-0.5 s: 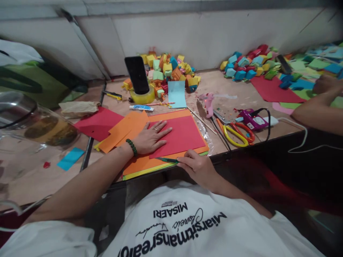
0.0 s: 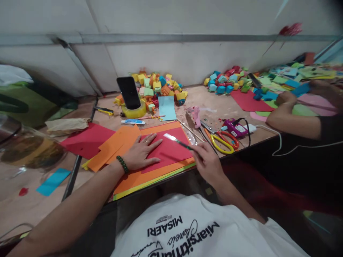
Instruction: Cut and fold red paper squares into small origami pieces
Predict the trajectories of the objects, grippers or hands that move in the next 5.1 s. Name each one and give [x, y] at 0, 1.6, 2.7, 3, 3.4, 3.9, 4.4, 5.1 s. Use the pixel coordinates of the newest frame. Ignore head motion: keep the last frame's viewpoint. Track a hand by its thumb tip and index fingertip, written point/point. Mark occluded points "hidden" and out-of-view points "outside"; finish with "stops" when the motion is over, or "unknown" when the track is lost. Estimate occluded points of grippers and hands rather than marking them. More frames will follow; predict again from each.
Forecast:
green-handled knife: [181, 143] [189, 133] stops
rectangular red paper sheet: [166, 150] [148, 127] [143, 126] stops
red paper with pointed corner: hidden [167, 155] [166, 159] [168, 161] [167, 161] [169, 164] [174, 171] [172, 168]
left hand: [161, 160]/[162, 140] [155, 145]/[152, 136] [158, 167]/[154, 177] [159, 168]/[156, 177] [157, 167]/[153, 175] [162, 172]/[160, 179] [172, 162]/[163, 139] [172, 154]/[173, 147]
right hand: [193, 152]/[188, 147] [182, 164]/[184, 170] [177, 159]/[179, 146] [178, 159]/[183, 150] [168, 154]/[176, 149] [172, 159]/[182, 157] [182, 162]/[194, 162] [175, 155]/[183, 158]

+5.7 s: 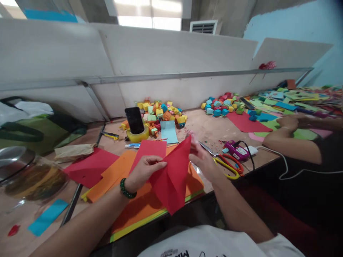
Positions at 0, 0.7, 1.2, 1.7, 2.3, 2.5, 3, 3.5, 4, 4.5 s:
red paper with pointed corner: [173, 176] [161, 164] [162, 167] [161, 184] [167, 189] [167, 189] [172, 186] [172, 185] [170, 183] [170, 181]
left hand: [168, 164]/[165, 167] [156, 156]/[150, 154] [156, 158]/[151, 156] [161, 165]/[156, 165] [166, 172]/[161, 175] [168, 173]/[162, 175] [168, 172]/[163, 173] [168, 169]/[165, 171] [168, 167]/[163, 173] [165, 167]/[162, 173]
right hand: [185, 151]/[181, 141] [191, 147]/[193, 144] [192, 146]/[195, 145] unknown

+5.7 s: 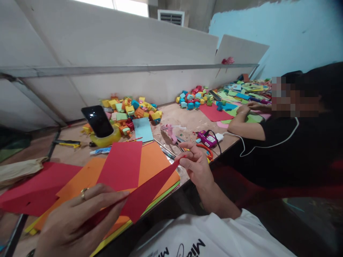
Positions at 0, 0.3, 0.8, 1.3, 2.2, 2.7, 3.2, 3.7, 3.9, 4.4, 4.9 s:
red paper with pointed corner: [144, 196] [139, 197] [139, 192] [137, 192] [137, 193] [133, 195] [134, 192] [139, 189] [138, 190] [138, 189] [138, 202]
right hand: [177, 160]/[180, 146] [177, 160]/[182, 145] [176, 157]/[180, 144] [175, 158]/[179, 146] [176, 159]/[180, 150] [170, 160]/[173, 150] [166, 163]/[169, 146] [169, 164]/[173, 148] [169, 165]/[174, 149] [169, 165]/[177, 147] [180, 162]/[180, 149]

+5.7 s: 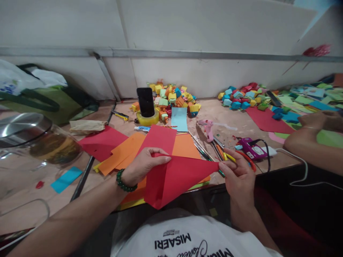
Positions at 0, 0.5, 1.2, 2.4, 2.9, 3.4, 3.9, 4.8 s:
red paper with pointed corner: [174, 178] [170, 178] [178, 169] [172, 172] [183, 151] [183, 152] [177, 162] [188, 166]
left hand: [176, 159]/[168, 160] [176, 158]/[169, 160] [191, 156]/[188, 147] [183, 158]/[183, 160] [179, 141]/[177, 144] [178, 140]/[171, 139] [179, 142]/[172, 142] [183, 168]/[185, 153]
right hand: [218, 162]/[224, 149] [215, 157]/[219, 146] [194, 157]/[195, 141] [187, 157]/[182, 143] [225, 144]/[234, 130] [219, 146]/[226, 136] [222, 145]/[230, 132] [180, 147]/[178, 139]

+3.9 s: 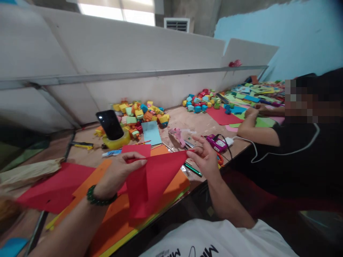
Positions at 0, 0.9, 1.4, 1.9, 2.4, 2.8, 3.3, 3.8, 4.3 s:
red paper with pointed corner: [152, 181] [165, 181] [153, 180] stops
left hand: [148, 161]/[143, 162] [159, 186]/[159, 170] [168, 229]/[159, 190] [161, 234]/[150, 201] [161, 228]/[151, 197] [160, 222]/[149, 197] [158, 220]/[148, 198] [159, 221]/[147, 198] [152, 225]/[140, 202]
right hand: [189, 151]/[193, 138] [154, 164]/[151, 156] [155, 167]/[152, 160] [152, 194]/[152, 199] [181, 184]/[174, 188] [188, 182]/[180, 186] [189, 189]/[180, 186] [187, 195]/[183, 183] [185, 194]/[181, 188]

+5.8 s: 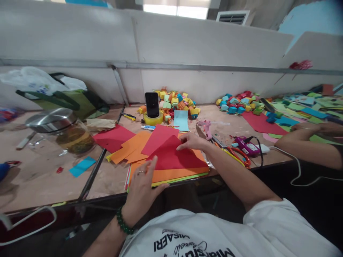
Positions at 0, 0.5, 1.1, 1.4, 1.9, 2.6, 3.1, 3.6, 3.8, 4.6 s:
red paper with pointed corner: [174, 155] [175, 159] [176, 160] [176, 160] [178, 165] [178, 168] [177, 164] [177, 159] stops
left hand: [162, 175]/[153, 155] [147, 170]/[160, 165] [157, 164]/[157, 164] [160, 160]/[154, 163] [163, 175]/[161, 163] [163, 181]/[169, 167] [153, 174]/[165, 169] [160, 165]/[151, 171] [161, 163]/[149, 169] [161, 163]/[151, 168]
right hand: [175, 149]/[183, 147] [189, 160]/[183, 163] [186, 165]/[187, 163] [186, 163]/[187, 156] [193, 158]/[184, 158] [183, 149]/[183, 146] [187, 178]/[184, 173] [190, 165]/[191, 169] [189, 163]/[194, 169] [188, 163]/[189, 157]

